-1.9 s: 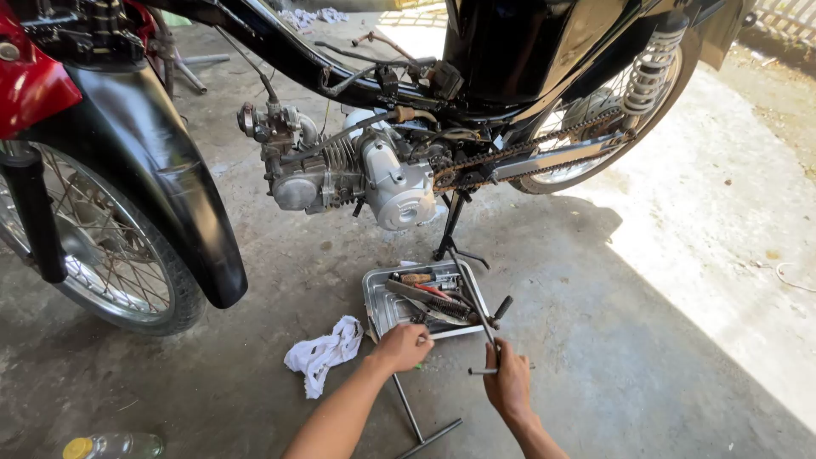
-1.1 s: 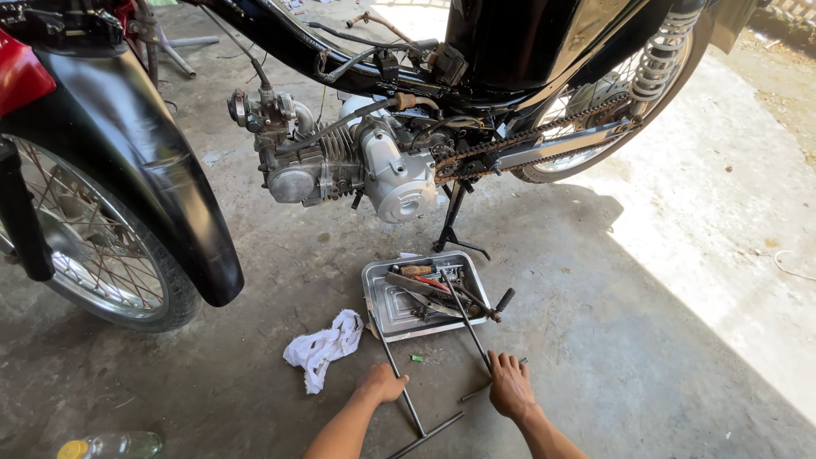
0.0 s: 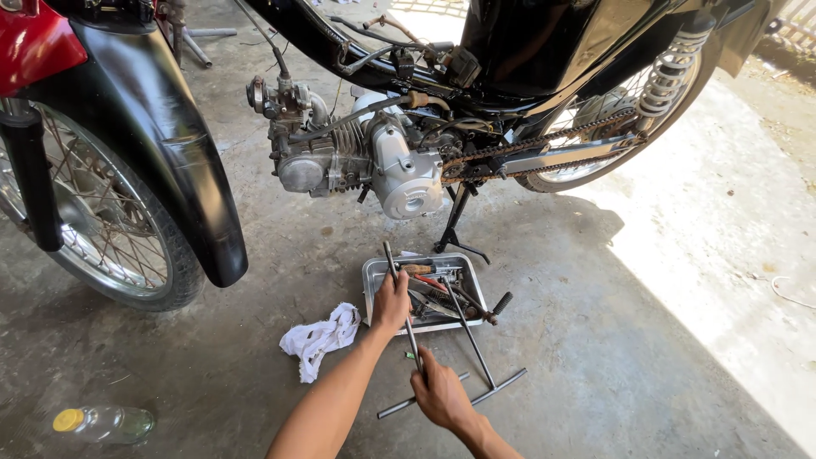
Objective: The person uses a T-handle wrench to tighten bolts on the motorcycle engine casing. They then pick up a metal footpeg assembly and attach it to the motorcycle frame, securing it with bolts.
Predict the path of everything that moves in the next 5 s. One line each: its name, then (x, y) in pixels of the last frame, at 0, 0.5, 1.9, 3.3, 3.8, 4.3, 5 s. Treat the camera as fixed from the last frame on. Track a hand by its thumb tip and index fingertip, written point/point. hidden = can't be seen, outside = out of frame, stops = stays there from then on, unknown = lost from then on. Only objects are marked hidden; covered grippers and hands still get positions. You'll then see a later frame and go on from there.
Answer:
long steel T-handle wrench: (408, 325) (415, 249) (407, 244) (412, 232) (414, 243) stops
left hand: (403, 271)/(407, 286) (396, 204)/(386, 191) (409, 229)/(413, 249) (413, 213)/(417, 231) (418, 223)/(423, 241) (417, 229)/(420, 246) (416, 225)/(425, 242)
right hand: (416, 374)/(415, 353) (419, 304)/(429, 268) (426, 327)/(425, 335) (434, 329)/(421, 305) (457, 313)/(467, 278) (450, 285)/(415, 313) (438, 274)/(428, 280)

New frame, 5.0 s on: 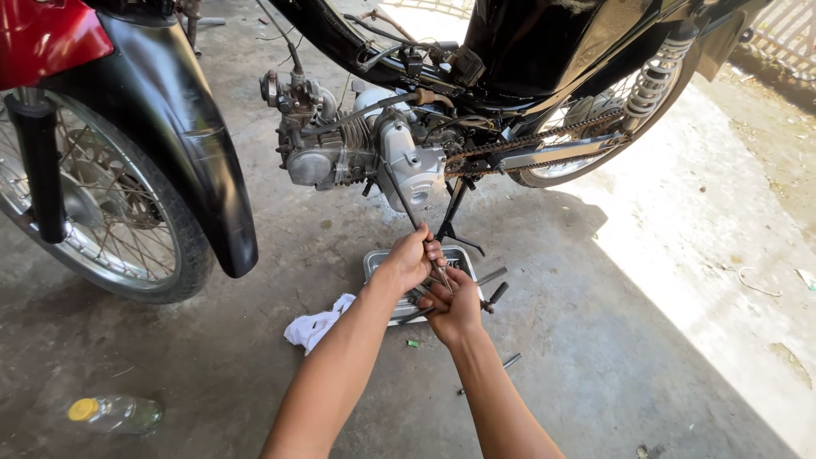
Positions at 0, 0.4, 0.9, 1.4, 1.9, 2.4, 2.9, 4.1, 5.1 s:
left hand: (423, 221)/(432, 236) (420, 220)/(430, 235) (412, 215)/(426, 233) (413, 212)/(427, 231) (415, 215)/(426, 233) (410, 211)/(421, 228) (413, 210)/(423, 226) stops
right hand: (447, 267)/(438, 273) (434, 314)/(449, 275) (462, 275)/(441, 281) (428, 272)/(438, 273) (456, 302)/(467, 269) (463, 265)/(430, 273) (417, 280)/(440, 272) (475, 274)/(475, 279) (414, 279)/(440, 265)

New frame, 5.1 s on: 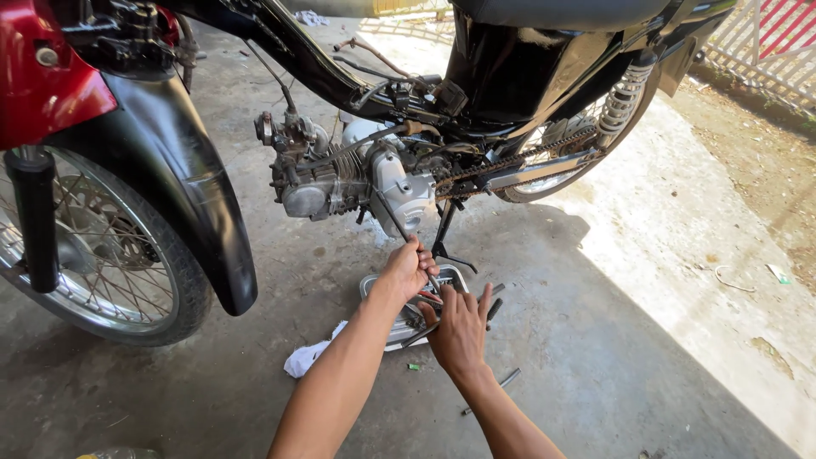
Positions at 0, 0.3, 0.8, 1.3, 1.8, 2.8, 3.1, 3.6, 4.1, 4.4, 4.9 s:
long steel T-handle wrench: (416, 252) (414, 253) (415, 254) (417, 255) (415, 253) (418, 250) (417, 249) (419, 253) (421, 258) (431, 261) (419, 260)
left hand: (410, 233)/(422, 246) (409, 232)/(420, 244) (409, 233)/(421, 244) (414, 231)/(422, 240) (407, 233)/(422, 242) (406, 230)/(424, 238) (404, 227)/(423, 236) (433, 274)/(459, 308) (443, 277)/(448, 326) (466, 275)/(461, 326) (438, 276)/(438, 290)
right hand: (417, 305)/(442, 289) (468, 280)/(436, 296) (416, 306)/(441, 299) (483, 297)/(486, 302) (445, 277)/(437, 290) (451, 275)/(440, 288) (445, 273)/(433, 289) (440, 279)/(426, 267) (446, 275)/(432, 282) (448, 279)/(441, 300) (436, 292)/(425, 279)

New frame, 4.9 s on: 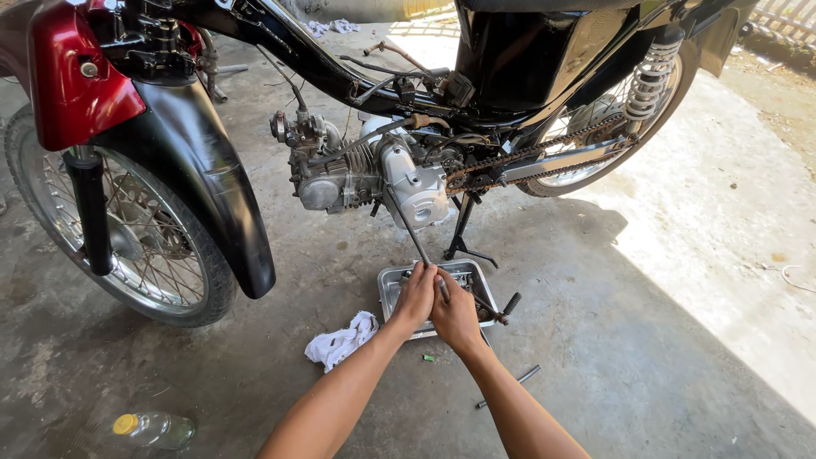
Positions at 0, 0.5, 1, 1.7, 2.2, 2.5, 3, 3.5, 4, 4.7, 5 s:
long steel T-handle wrench: (420, 249) (419, 244) (424, 244) (426, 245) (427, 243) (425, 243) (425, 244) (424, 242) (419, 245) (431, 232) (430, 214)
left hand: (436, 264)/(439, 279) (441, 263)/(448, 270) (436, 262)/(456, 259) (443, 260)/(456, 258) (443, 257)/(452, 253) (443, 256)/(449, 254) (439, 255)/(441, 251) (436, 251)/(433, 247) (434, 250)/(427, 248) (433, 230)/(419, 215) (434, 214)/(422, 199)
right hand: (435, 281)/(426, 268) (433, 282)/(430, 266) (442, 293)/(440, 260) (436, 294)/(443, 270) (437, 289)/(444, 279) (434, 295)/(445, 284) (428, 302)/(445, 286) (427, 302)/(445, 289) (423, 308)/(444, 287) (444, 268)/(446, 260) (443, 252)/(446, 244)

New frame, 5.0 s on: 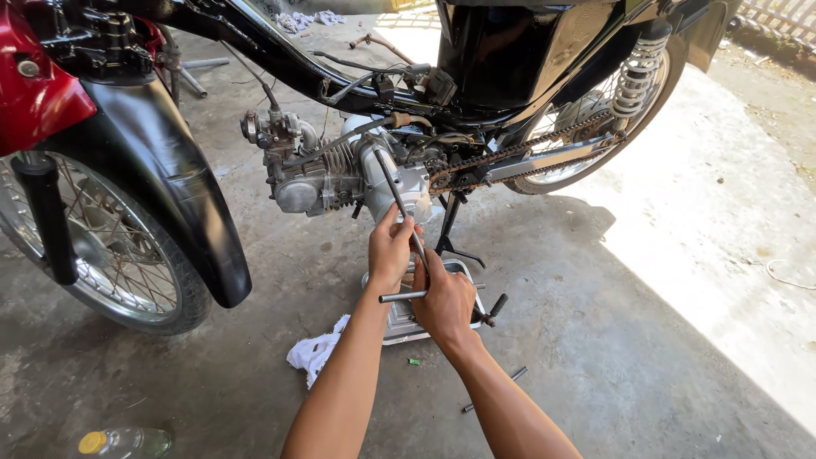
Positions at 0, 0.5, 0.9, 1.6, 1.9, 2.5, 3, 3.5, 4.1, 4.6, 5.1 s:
long steel T-handle wrench: (407, 219) (412, 214) (407, 213) (405, 198) (405, 198) (406, 197) (409, 198) stops
left hand: (412, 218)/(400, 202) (408, 239)/(406, 222) (431, 281)/(425, 230) (473, 237)/(467, 263) (467, 232)/(464, 260) (477, 239)/(462, 265) (479, 242)/(464, 266) (482, 242)/(466, 266) (482, 245)/(463, 264) (481, 248)/(470, 262) (481, 248)/(470, 261)
right hand: (418, 260)/(421, 252) (427, 254)/(430, 241) (419, 264)/(427, 245) (422, 258)/(420, 257) (453, 280)/(450, 277) (458, 299)/(453, 293) (459, 299)/(453, 292) (462, 304)/(456, 297) (460, 303)/(454, 295) (445, 299)/(439, 290) (440, 298)/(434, 289)

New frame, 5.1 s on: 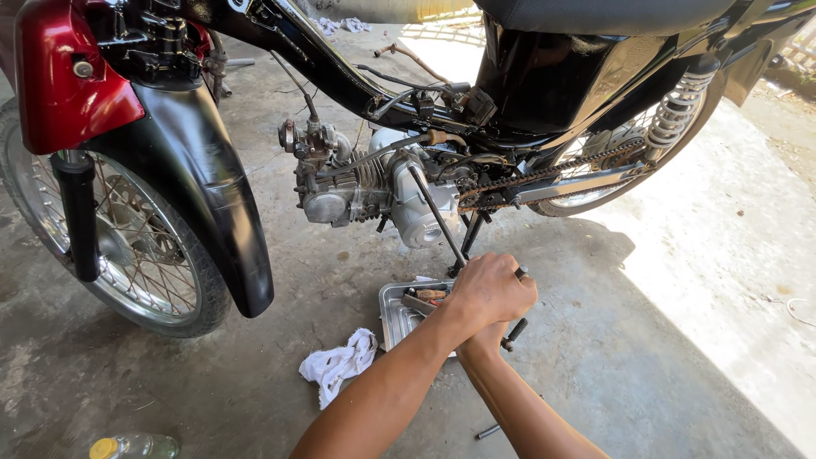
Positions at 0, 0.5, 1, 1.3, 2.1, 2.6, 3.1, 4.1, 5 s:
long steel T-handle wrench: (444, 227) (442, 225) (460, 239) (476, 278) (447, 319) (445, 317) (439, 321) (444, 315) (443, 315)
left hand: (524, 284)/(507, 293) (522, 282)/(509, 292) (529, 288)/(521, 259) (478, 258)/(463, 250) (430, 285)/(413, 266) (431, 284)/(414, 263) (436, 307)/(418, 275) (488, 384)/(487, 352) (488, 377)/(479, 377)
right hand: (465, 324)/(458, 313) (450, 271)/(444, 259) (478, 283)/(472, 269) (490, 339)/(488, 320) (463, 367)/(464, 347) (459, 360)/(461, 340) (444, 363)/(451, 342) (447, 371)/(452, 358) (436, 382)/(444, 360)

